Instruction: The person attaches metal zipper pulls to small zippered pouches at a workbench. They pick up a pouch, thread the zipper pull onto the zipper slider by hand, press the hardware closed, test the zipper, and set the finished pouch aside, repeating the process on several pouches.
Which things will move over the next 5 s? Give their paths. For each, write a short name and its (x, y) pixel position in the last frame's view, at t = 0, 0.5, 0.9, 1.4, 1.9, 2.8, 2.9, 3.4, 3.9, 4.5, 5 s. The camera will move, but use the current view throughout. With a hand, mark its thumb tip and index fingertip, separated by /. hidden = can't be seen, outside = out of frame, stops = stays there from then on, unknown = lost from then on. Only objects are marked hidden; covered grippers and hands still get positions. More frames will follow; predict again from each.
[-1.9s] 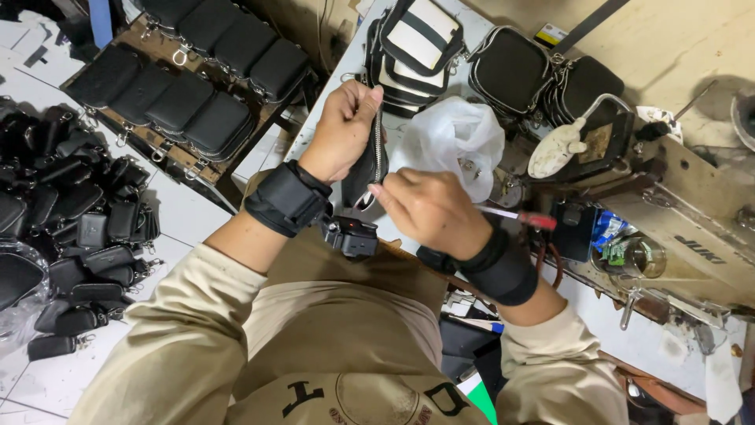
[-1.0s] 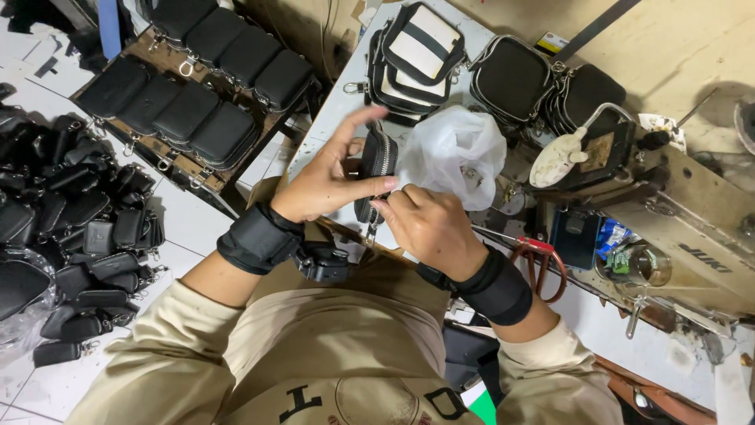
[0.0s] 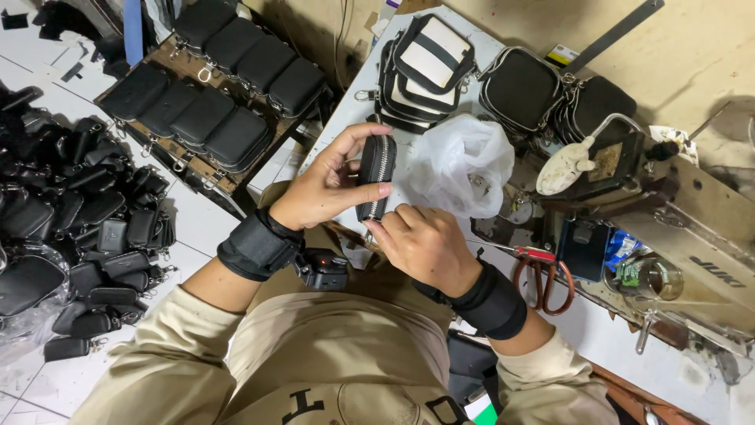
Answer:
black zippered pouch with metal clasp: (375, 175) (376, 184) (374, 187) (373, 184) (373, 183) (380, 186) (381, 183) (381, 196) (384, 187) (385, 210) (384, 196)
red-handled screwdriver: (505, 248) (496, 243) (489, 241) (503, 238) (503, 236) (506, 235) (505, 236) (505, 235) (511, 228) (519, 226) (519, 227)
left hand: (388, 190)/(385, 126) (389, 196)/(395, 144) (387, 195)/(396, 150) (383, 196)/(387, 140) (384, 202)/(386, 142) (381, 216)/(391, 143) (378, 243)/(384, 123) (379, 249)/(395, 154) (399, 232)/(379, 115) (383, 243)/(405, 167) (396, 209)/(402, 189)
right hand: (369, 221)/(394, 230) (363, 229)/(390, 236) (360, 231)/(387, 238) (371, 230)/(395, 237) (373, 229)/(396, 236) (377, 228)/(400, 233) (378, 229)/(400, 233) (387, 219)/(408, 225) (392, 225)/(416, 227) (403, 211)/(419, 217) (403, 198)/(419, 204)

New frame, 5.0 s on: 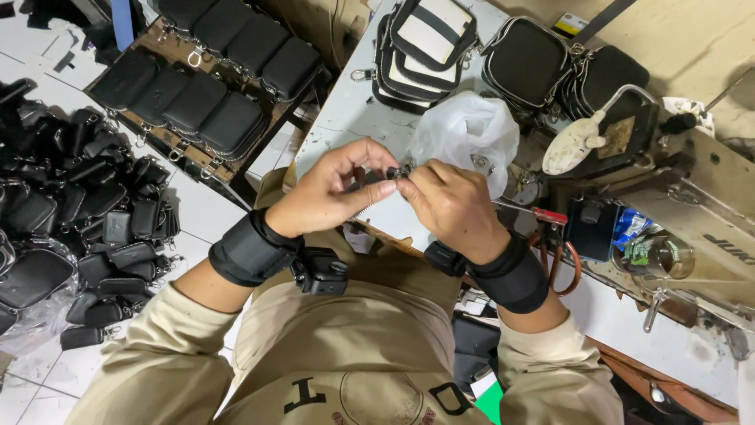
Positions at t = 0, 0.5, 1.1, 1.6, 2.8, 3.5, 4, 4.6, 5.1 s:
black zippered pouch with metal clasp: (377, 179) (381, 174) (379, 187) (390, 197) (387, 199) (391, 201) (389, 202) (370, 181) (364, 187)
red-handled screwdriver: (519, 208) hidden hidden (511, 239) (511, 239) (511, 239) (511, 239) (511, 239) (431, 192)
left hand: (390, 193)/(396, 171) (375, 164)/(368, 153) (392, 159)/(384, 159) (408, 169)/(401, 169) (392, 153)/(398, 164) (398, 165)/(401, 175) (398, 184)/(402, 176) (372, 154)/(378, 162) (369, 160)/(372, 173)
right hand: (398, 180)/(415, 187) (447, 182)/(437, 184) (387, 188)/(404, 179) (402, 177)/(406, 177) (400, 178)/(405, 179) (401, 181)/(403, 179) (402, 183)/(405, 181) (444, 184)/(444, 180) (442, 195)/(440, 184)

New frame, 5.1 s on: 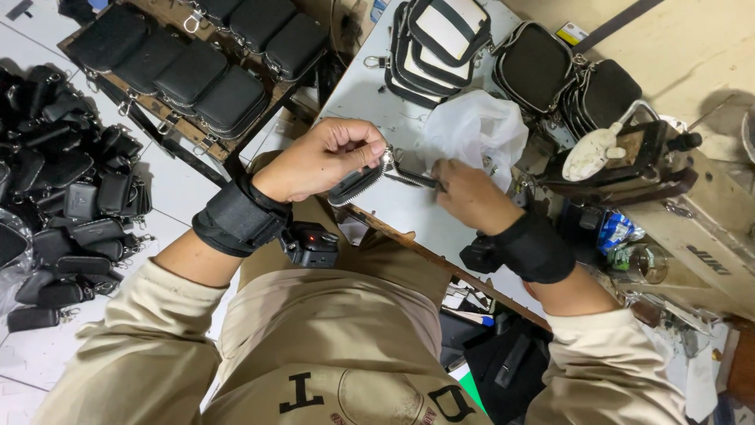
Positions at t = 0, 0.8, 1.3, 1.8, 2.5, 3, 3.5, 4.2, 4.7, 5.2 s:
black zippered pouch with metal clasp: (375, 177) (383, 183) (382, 190) (386, 157) (397, 171) (393, 149) (394, 153) (390, 128) (380, 125) (393, 129)
red-handled screwdriver: (434, 187) (537, 191) (538, 184) (532, 194) (543, 196) (524, 211) (522, 213) (545, 202) (533, 216) (541, 203)
left hand: (383, 150)/(384, 164) (390, 159)/(395, 169) (396, 159)/(399, 171) (395, 118)/(391, 131) (405, 151)/(399, 145) (407, 177)/(390, 87) (411, 177)/(408, 92) (409, 125)/(391, 92) (399, 107)/(377, 92) (410, 118)/(387, 98)
right hand: (439, 190)/(438, 179) (428, 174)/(422, 171) (403, 180)/(437, 189) (402, 184)/(427, 198) (409, 178)/(429, 189) (392, 204)/(416, 212) (392, 206)/(415, 212) (406, 180)/(422, 175) (416, 181)/(413, 176) (400, 176)/(415, 175)

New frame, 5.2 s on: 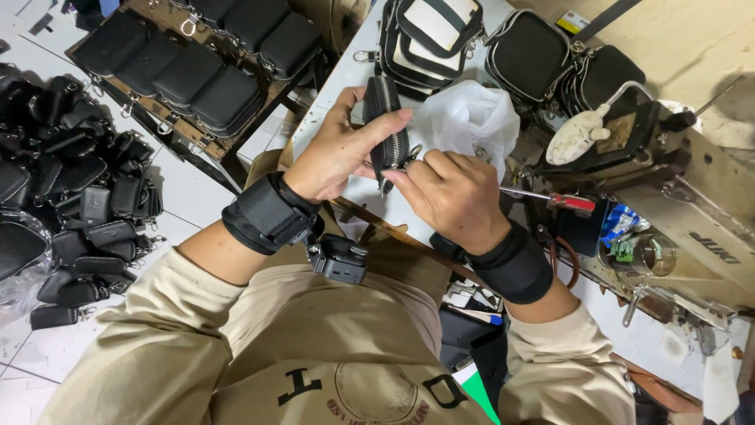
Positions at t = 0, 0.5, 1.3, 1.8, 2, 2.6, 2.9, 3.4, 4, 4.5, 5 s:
black zippered pouch with metal clasp: (386, 128) (367, 86) (364, 115) (358, 118) (356, 117) (357, 118) (382, 164) (356, 141) (365, 146) (361, 133) (359, 126)
red-handled screwdriver: (528, 194) (529, 212) (529, 207) (528, 216) (522, 203) (475, 183) stops
scissors with red-brown handles: (554, 243) (554, 243) (554, 243) (554, 243) (554, 243) (554, 243) (554, 243) (554, 243) (540, 228) (530, 240) (461, 221)
left hand: (402, 117)/(381, 98) (360, 50)/(365, 54) (324, 98)/(398, 87) (322, 98)/(386, 91) (324, 101)/(385, 91) (334, 95)/(377, 97) (367, 140)/(398, 145) (337, 115)/(372, 128) (343, 116)/(382, 134) (334, 110)/(375, 118) (333, 117)/(379, 102)
right hand: (393, 173)/(409, 173) (398, 190)/(419, 198) (432, 168)/(437, 176) (420, 169)/(425, 174) (417, 169)/(423, 168) (458, 192)/(459, 181) (505, 241)/(514, 228) (503, 247)/(519, 230) (536, 265)/(547, 236) (515, 281)/(527, 256) (417, 272)/(432, 242)

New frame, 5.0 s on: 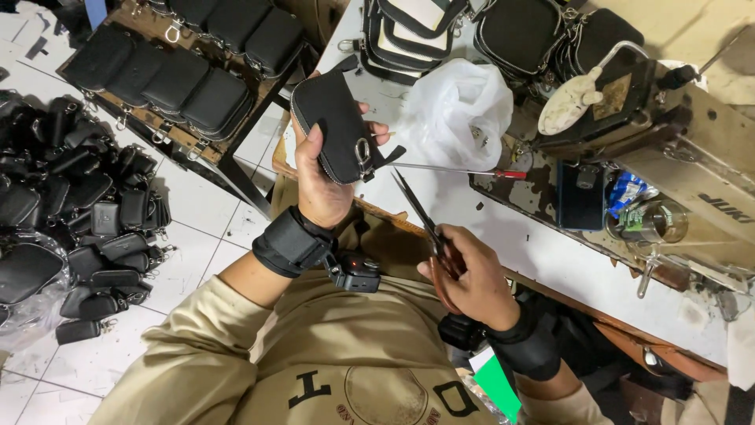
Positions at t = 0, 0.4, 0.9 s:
left hand: (304, 120)/(353, 97) (310, 128)/(332, 91) (321, 135)/(313, 84)

